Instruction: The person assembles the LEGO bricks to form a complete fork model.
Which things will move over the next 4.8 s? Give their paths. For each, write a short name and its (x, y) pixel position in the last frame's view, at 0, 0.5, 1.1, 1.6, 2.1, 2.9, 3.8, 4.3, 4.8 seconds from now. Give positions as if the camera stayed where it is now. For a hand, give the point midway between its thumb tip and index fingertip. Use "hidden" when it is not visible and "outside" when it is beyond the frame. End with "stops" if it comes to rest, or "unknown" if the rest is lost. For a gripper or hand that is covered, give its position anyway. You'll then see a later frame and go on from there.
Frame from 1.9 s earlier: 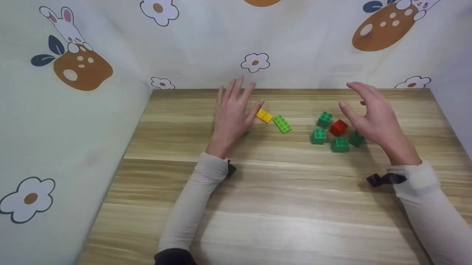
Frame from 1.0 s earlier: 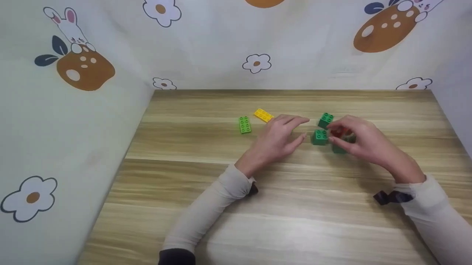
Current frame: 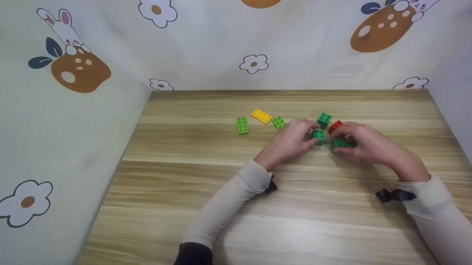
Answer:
green square brick: (319, 137) (318, 139) (305, 141) (301, 145) (301, 145) (302, 148) stops
green square brick: (339, 145) (336, 146) (332, 146) (329, 142) (315, 138) (306, 140) stops
left hand: (316, 137) (315, 140) (303, 142) (298, 146) (298, 146) stops
right hand: (330, 149) (329, 149) (329, 149) (324, 144) (311, 141) (300, 143) stops

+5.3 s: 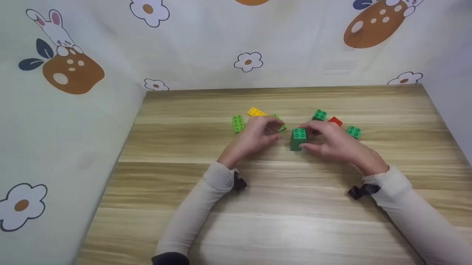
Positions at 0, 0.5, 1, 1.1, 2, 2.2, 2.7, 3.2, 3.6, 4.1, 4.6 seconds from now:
green square brick: (296, 145) (297, 129) (291, 117) stops
green square brick: (299, 135) (300, 119) (294, 107) stops
lime green flat plate: (237, 124) (238, 123) (238, 122) (237, 121) (239, 125) (239, 125) (240, 126) (243, 127) (245, 127) (268, 144) (276, 150)
lime green flat plate: (280, 124) (280, 124) (280, 124) (280, 124) (280, 124) (280, 124) (276, 123) (276, 127) (285, 133) (296, 146) (297, 150)
left hand: (279, 133) (255, 119) (244, 122) (242, 122) (241, 127) (242, 128) (243, 129) (241, 130) (244, 130) (265, 147) (272, 154)
right hand: (297, 141) (298, 123) (292, 110) (291, 109) (282, 113) (276, 124) (274, 131) (279, 132) (291, 134) (300, 148) (302, 153)

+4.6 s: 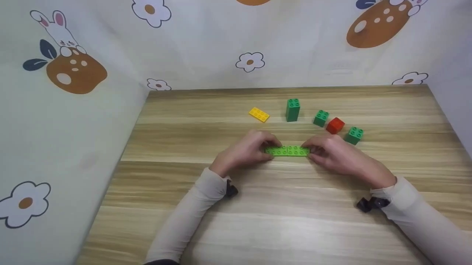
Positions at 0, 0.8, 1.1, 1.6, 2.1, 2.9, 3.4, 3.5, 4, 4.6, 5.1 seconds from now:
green square brick: (354, 135) (354, 135) (354, 135) (354, 135) (353, 135) (339, 136) (322, 137) (318, 138) (308, 143) stops
right hand: (303, 154) (302, 150) (309, 140) (342, 129) (348, 138) (337, 140) (319, 140) (316, 140) (304, 145) (299, 144) (298, 146)

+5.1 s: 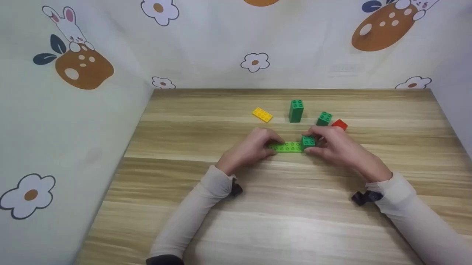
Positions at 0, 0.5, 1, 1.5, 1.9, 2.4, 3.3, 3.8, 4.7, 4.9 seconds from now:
red square brick: (340, 124) (340, 124) (340, 124) (340, 124) (339, 126) (337, 128) (329, 129) (317, 120) (294, 131) (293, 134)
right hand: (301, 147) (303, 145) (302, 142) (301, 143) (317, 129) (336, 129) (330, 132) (316, 124) (293, 134) (293, 137)

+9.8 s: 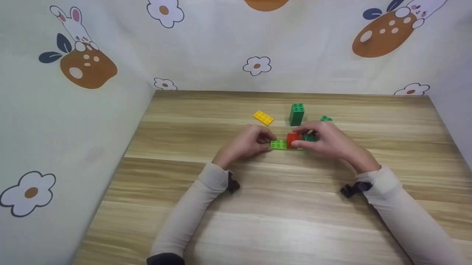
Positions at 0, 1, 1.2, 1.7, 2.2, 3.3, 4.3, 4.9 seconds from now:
green square brick: (326, 119) (325, 123) (324, 124) (324, 124) (324, 123) (304, 120) (285, 132) (279, 138)
right hand: (290, 139) (318, 122) (319, 123) (321, 124) (321, 122) (304, 122) (285, 134) (278, 140)

